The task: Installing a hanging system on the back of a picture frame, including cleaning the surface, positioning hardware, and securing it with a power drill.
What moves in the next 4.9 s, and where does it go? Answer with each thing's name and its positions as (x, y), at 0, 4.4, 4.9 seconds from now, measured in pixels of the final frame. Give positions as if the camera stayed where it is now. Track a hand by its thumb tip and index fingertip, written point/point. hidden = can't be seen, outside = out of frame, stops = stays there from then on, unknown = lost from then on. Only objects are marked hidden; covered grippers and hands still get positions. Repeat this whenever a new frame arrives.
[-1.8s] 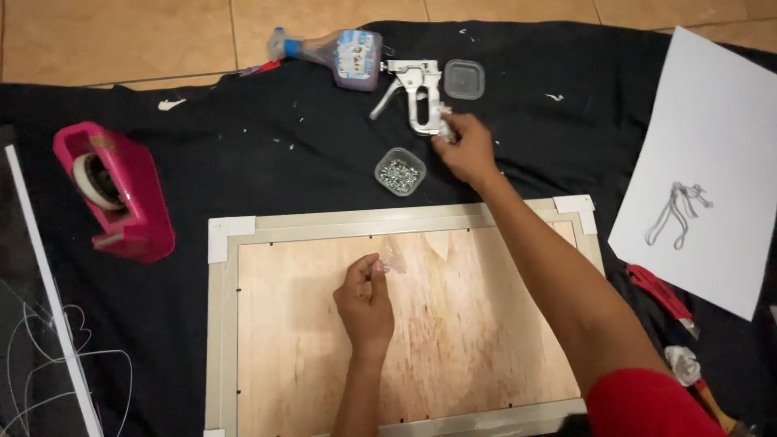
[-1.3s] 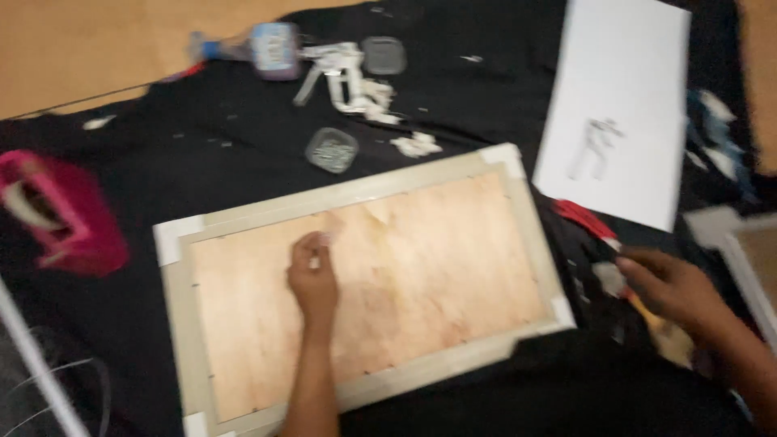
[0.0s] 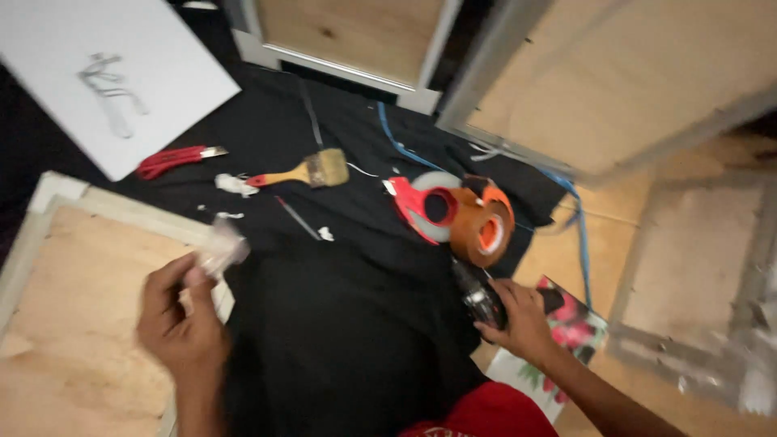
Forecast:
right hand: (476, 326)/(489, 283) (232, 299)/(241, 281) outside

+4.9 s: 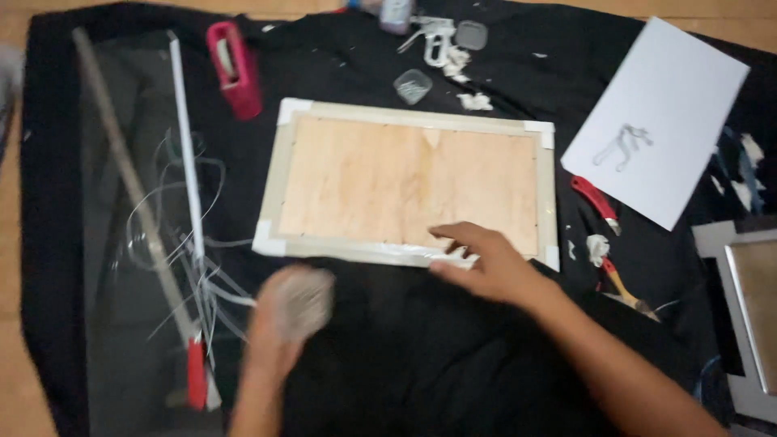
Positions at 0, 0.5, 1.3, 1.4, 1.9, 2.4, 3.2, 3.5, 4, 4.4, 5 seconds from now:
clear plastic hanger container: (303, 303) (461, 202) (457, 206) (455, 204) (455, 204) (460, 200) (458, 194) (464, 191) (456, 184) (454, 181) (448, 183)
clear plastic container lid: (306, 300) (464, 175) (463, 172) (463, 170) (493, 148) (492, 141) stops
bunch of metal picture hangers: hidden hidden (456, 204) (454, 202) (455, 199) (462, 197) (458, 190) (473, 190) (469, 212) (476, 213) (478, 202)
left hand: (305, 307)/(296, 275) (458, 171)/(466, 183) (457, 177)/(462, 195) (455, 173)/(463, 192) (451, 172)/(464, 189) (454, 173)/(465, 184) (447, 164)/(465, 171) (464, 180)/(465, 165) (457, 165)/(457, 157) (451, 157)/(455, 157) (460, 180)/(451, 157)
right hand: (437, 269)/(433, 227) (452, 207)/(458, 166) (465, 211)/(466, 182) (469, 202)/(468, 181) (511, 170)/(497, 171) (480, 190)/(484, 171) (472, 187)/(467, 179) (497, 172)/(483, 172) (482, 192)/(467, 194) (490, 193)/(472, 192) (503, 188)/(484, 186)

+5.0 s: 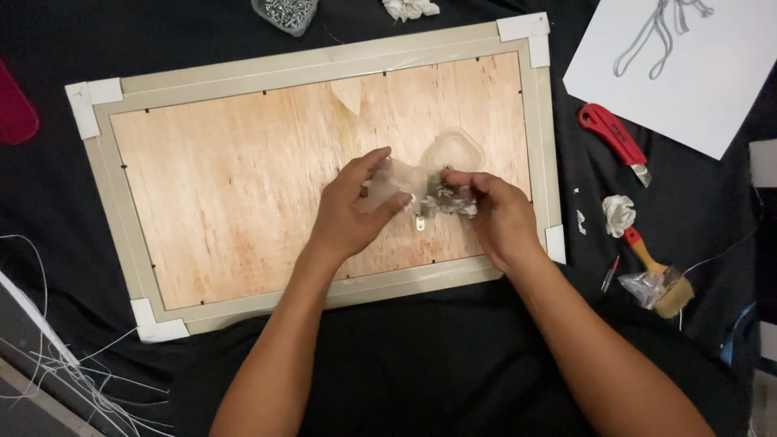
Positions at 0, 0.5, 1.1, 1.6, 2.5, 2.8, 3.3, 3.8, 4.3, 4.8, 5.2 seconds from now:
clear plastic hanger container: (392, 186) (353, 187) (349, 220) (333, 193) (365, 208) (365, 208) (365, 208) (363, 210) (363, 218) (354, 203) (353, 203)
bunch of metal picture hangers: (444, 198) (428, 202) (428, 202) (428, 202) (423, 197) (416, 200) (412, 198) (419, 206) (419, 206) (398, 208) (445, 214)
left hand: (408, 196)/(386, 150) (322, 152)/(353, 171) (339, 179)/(339, 198) (321, 159)/(307, 155) (334, 165)/(327, 141) (353, 139)/(340, 109) (364, 172)/(360, 170) (363, 223)/(343, 187) (370, 262)/(351, 196) (357, 246)/(332, 173) (353, 249)/(328, 174)
right hand: (479, 178)/(449, 174) (491, 189)/(466, 168) (506, 180)/(497, 149) (477, 170)/(482, 163) (429, 219)/(436, 175) (427, 210)/(431, 188) (412, 208)/(412, 189) (435, 188)/(424, 169) (429, 185)/(432, 177) (412, 213)/(398, 185) (449, 185)/(450, 174)

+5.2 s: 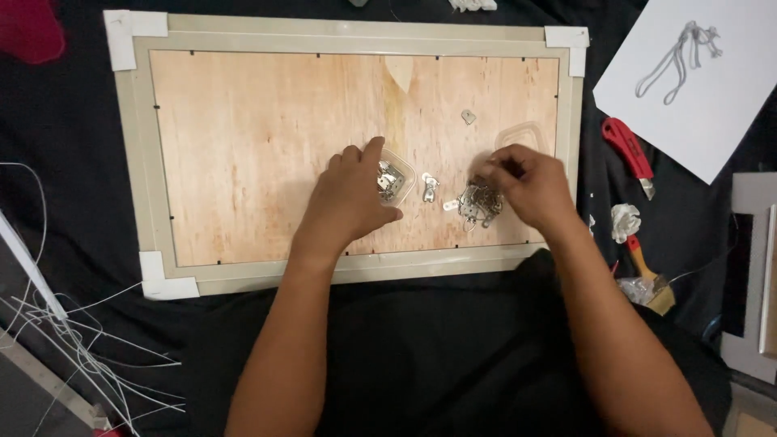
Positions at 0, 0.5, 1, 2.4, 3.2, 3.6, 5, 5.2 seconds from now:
bunch of metal picture hangers: (478, 203) (478, 203) (471, 179) (468, 187) (484, 195) stops
left hand: (395, 220)/(377, 144) (398, 218)/(381, 143) (482, 217)/(476, 182) (439, 224)/(440, 218) (410, 213)/(406, 197) (410, 221)/(405, 210) (456, 219)/(448, 213) (454, 220)/(447, 217)
right hand: (487, 173)/(488, 163) (516, 179)/(506, 163) (474, 215)/(481, 200) (468, 194)/(473, 186) (496, 204)/(505, 191) (473, 233)/(481, 223) (484, 198)/(483, 187) (488, 194)/(488, 184)

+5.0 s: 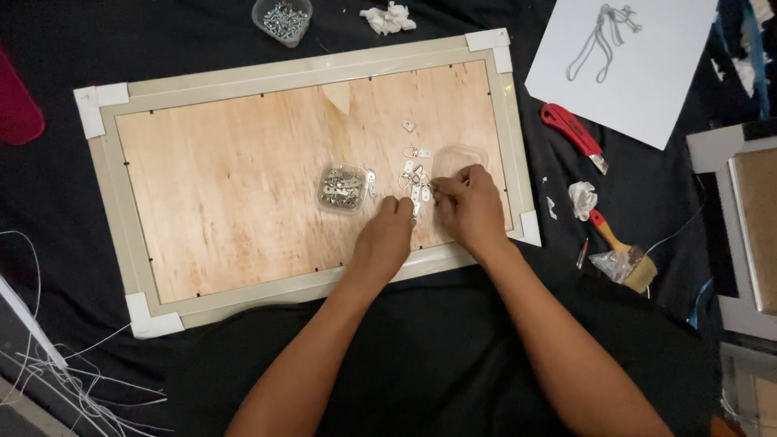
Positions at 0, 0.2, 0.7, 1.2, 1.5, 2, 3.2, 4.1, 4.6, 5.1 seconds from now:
bunch of metal picture hangers: (419, 185) (419, 185) (419, 185) (419, 185) (419, 185) (419, 185) (409, 195) (433, 201) stops
left hand: (413, 220)/(406, 216) (411, 221)/(405, 219) (404, 193)/(407, 186) (413, 221)/(413, 217) (413, 229)/(415, 223) (416, 231)/(399, 195) (348, 196)/(343, 183) (328, 229)/(282, 154) (323, 235)/(279, 159) (408, 243)/(391, 231)
right hand: (439, 196)/(437, 186) (443, 193)/(441, 183) (432, 185)/(423, 173) (431, 168)/(432, 164) (470, 173)/(464, 164) (439, 198)/(435, 192) (405, 180)/(411, 175) (379, 201)/(372, 178) (370, 185)/(371, 148) (454, 229)/(461, 218)

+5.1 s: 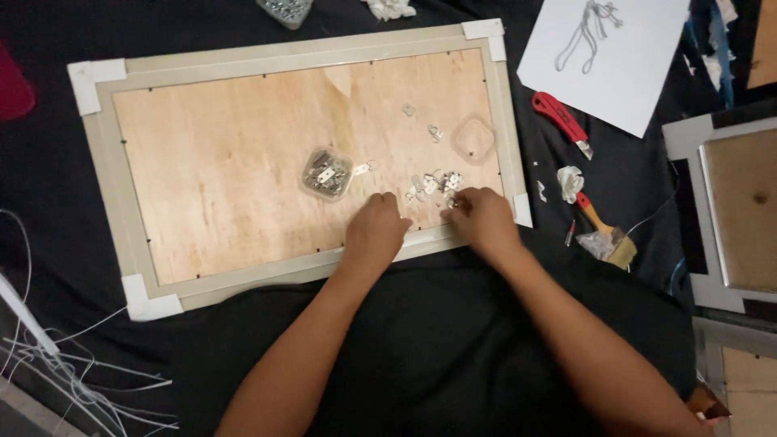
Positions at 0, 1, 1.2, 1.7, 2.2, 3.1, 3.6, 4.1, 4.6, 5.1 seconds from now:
left hand: (407, 225)/(391, 213) (387, 223)/(378, 214) (377, 228)/(367, 222) (411, 204)/(399, 186) (409, 201)/(402, 197) (385, 182)/(374, 184) (404, 192)/(393, 199) (393, 168)/(393, 179) (392, 171)/(377, 160) (363, 173)/(356, 173)
right hand: (451, 211)/(458, 200) (464, 169)/(468, 163) (489, 161)/(485, 154) (439, 173)/(437, 171) (420, 188)/(426, 183) (440, 183)/(458, 183) (454, 181)/(458, 181) (472, 168)/(468, 166) (483, 141)/(499, 143) (428, 144)/(419, 153)

